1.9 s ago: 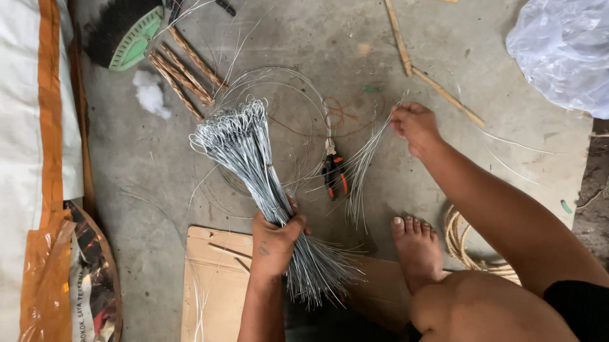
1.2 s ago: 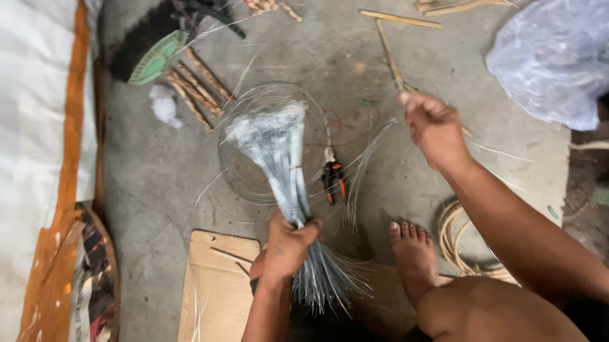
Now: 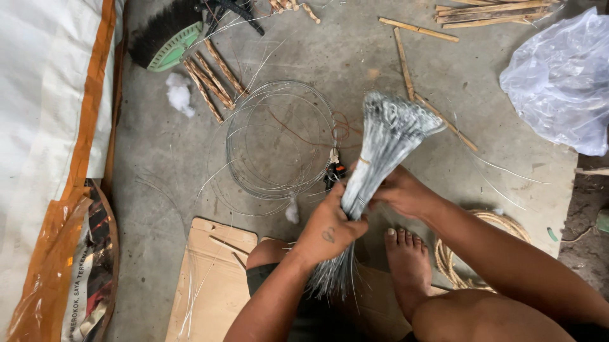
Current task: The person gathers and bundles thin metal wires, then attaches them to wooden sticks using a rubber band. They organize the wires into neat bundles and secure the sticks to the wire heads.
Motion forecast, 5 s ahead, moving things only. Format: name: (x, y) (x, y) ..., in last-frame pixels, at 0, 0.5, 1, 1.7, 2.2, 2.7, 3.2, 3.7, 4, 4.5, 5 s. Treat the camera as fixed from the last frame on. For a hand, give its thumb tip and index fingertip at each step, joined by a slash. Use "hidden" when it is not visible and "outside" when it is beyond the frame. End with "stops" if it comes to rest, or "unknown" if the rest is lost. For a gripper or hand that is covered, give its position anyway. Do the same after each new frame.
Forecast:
large bundle of looped silver wires: (362, 190) (314, 171) (351, 210) (359, 195) (338, 163) (334, 173) (347, 178) (343, 188) (340, 194) (344, 180) (343, 187)
left hand: (366, 218)/(361, 178) (311, 195)/(295, 174) (324, 214)/(334, 194) (340, 223)/(337, 186) (327, 177)/(323, 158) (331, 181)/(330, 164) (343, 186)/(340, 167) (361, 208)/(358, 181) (346, 198)/(349, 185) (353, 191)/(340, 178) (352, 198)/(350, 191)
right hand: (365, 189)/(356, 174) (396, 210)/(393, 204) (410, 193)/(387, 188) (356, 178)/(349, 180) (352, 187)/(352, 186) (360, 178)/(353, 169) (361, 168)/(358, 165) (358, 195)/(346, 187) (356, 190)/(346, 185) (362, 184)/(362, 182) (361, 195)/(360, 188)

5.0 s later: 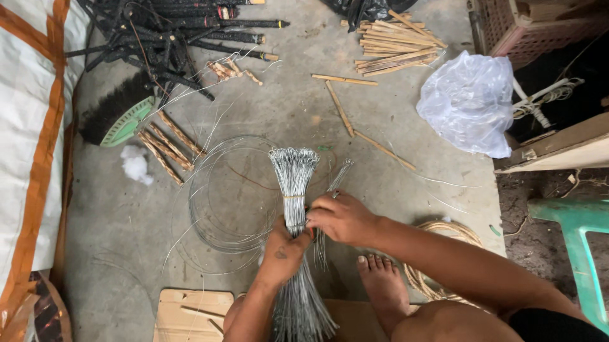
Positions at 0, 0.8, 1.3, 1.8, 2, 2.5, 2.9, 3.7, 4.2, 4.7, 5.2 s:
large bundle of looped silver wires: (295, 223) (299, 215) (297, 223) (306, 193) (315, 189) (309, 189) (322, 199) (343, 215) (337, 227) (332, 229) (309, 219)
left hand: (306, 232)/(303, 226) (311, 223)/(293, 203) (309, 230)/(290, 216) (327, 207)/(304, 189) (321, 208)/(301, 194) (318, 207)/(299, 195) (329, 213)/(309, 192) (344, 232)/(327, 215) (345, 238)/(325, 217) (341, 230)/(325, 214) (325, 208)/(315, 211)
right hand: (313, 228)/(310, 222) (327, 209)/(322, 215) (314, 225)/(317, 225) (349, 216)/(346, 200) (348, 230)/(351, 223) (333, 229)/(342, 231) (338, 217)/(339, 229) (356, 223)/(355, 227) (354, 229)/(354, 222) (357, 217)/(352, 221) (338, 275)/(329, 262)

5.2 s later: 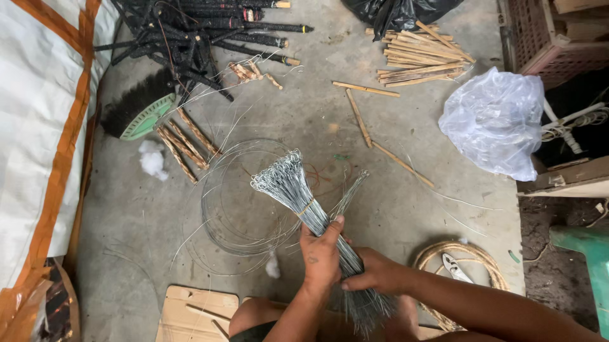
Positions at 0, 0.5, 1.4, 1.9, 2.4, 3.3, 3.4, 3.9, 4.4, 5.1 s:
large bundle of looped silver wires: (322, 228) (331, 207) (335, 45) (332, 44) stops
bunch of wooden sticks on wire hangers: (186, 143) (186, 143) (186, 143) (186, 143) (186, 143) (186, 143) (186, 143) (186, 143) (186, 143) (191, 127)
left hand: (340, 219)/(329, 220) (352, 203)/(340, 197) (334, 129)/(314, 119) (334, 127)/(319, 118) (329, 128)/(316, 116) (344, 253)/(305, 237) (342, 254)/(309, 239) (334, 251)/(313, 236) (323, 241)/(310, 234) (207, 127)/(178, 148)
right hand: (347, 288)/(338, 273) (350, 269)/(342, 255) (328, 34)/(332, 31) unknown

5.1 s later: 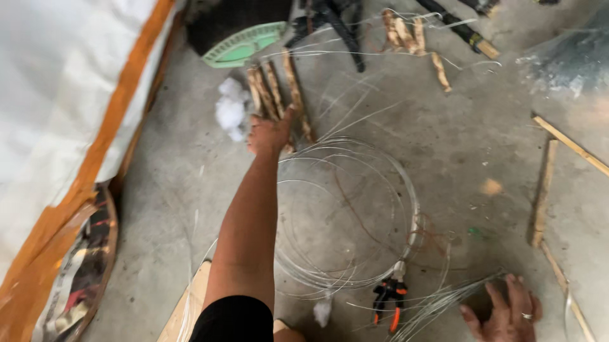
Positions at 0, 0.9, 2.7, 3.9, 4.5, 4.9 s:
bunch of wooden sticks on wire hangers: (276, 103) (192, 49) hidden outside (290, 341) outside
left hand: (294, 112)/(251, 120) (226, 70)/(209, 53) unknown
right hand: (462, 306)/(488, 286) (454, 301)/(478, 281) outside/(456, 315) outside outside outside/(590, 339)

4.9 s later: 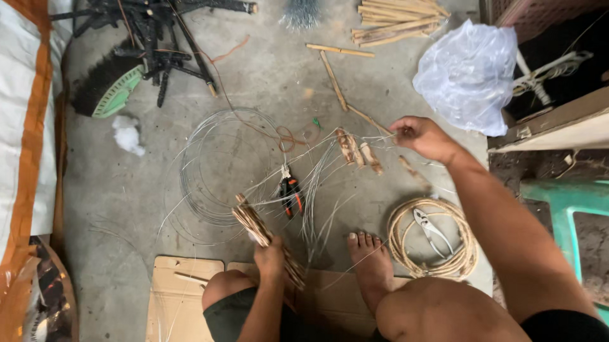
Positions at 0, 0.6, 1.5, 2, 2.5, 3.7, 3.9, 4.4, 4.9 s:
small bunch of thin silver wires: (312, 190) (312, 190) (312, 190) (312, 190) (345, 149) (364, 126) (379, 134) (376, 149) (365, 165)
bunch of wooden sticks on wire hangers: (266, 241) (214, 214) (144, 272) (127, 295) outside outside outside outside (197, 270)
left hand: (278, 237)/(274, 237) (235, 212)/(231, 209) (147, 258)/(154, 261) (125, 279)/(130, 282) outside outside outside outside (207, 259)/(194, 244)
right hand: (398, 145)/(391, 131) (439, 144)/(439, 137) (429, 126)/(427, 121) (344, 155)/(359, 155) (327, 150)/(336, 143) (341, 117)/(355, 118) (364, 132)/(378, 132) (360, 153)/(376, 144) (340, 113)/(278, 133)

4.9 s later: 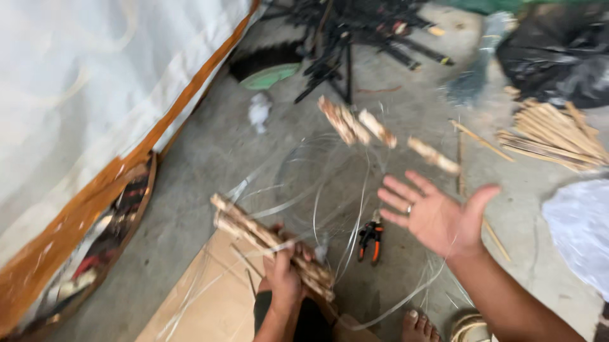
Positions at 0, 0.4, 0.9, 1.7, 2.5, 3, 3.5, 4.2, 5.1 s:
small bunch of thin silver wires: (450, 242) (442, 254) stops
bunch of wooden sticks on wire hangers: (274, 247) (314, 255) (331, 257) (384, 245) (384, 229) (376, 243) (382, 226) (388, 227) (381, 233)
left hand: (289, 243)/(281, 224) (334, 258)/(330, 246) (338, 254)/(332, 247) (401, 177)/(412, 166) (400, 140)/(405, 151) (384, 149)/(391, 143) (412, 151)/(413, 145) (400, 133)/(398, 139) (377, 134)/(383, 123)
right hand: (490, 187)/(406, 173) (476, 152)/(432, 145) (483, 146)/(463, 126) (403, 186)/(387, 173) (415, 138)/(402, 113) (440, 147)/(417, 123) (405, 168)/(392, 155) (423, 163)/(411, 158) (444, 123)/(444, 135)

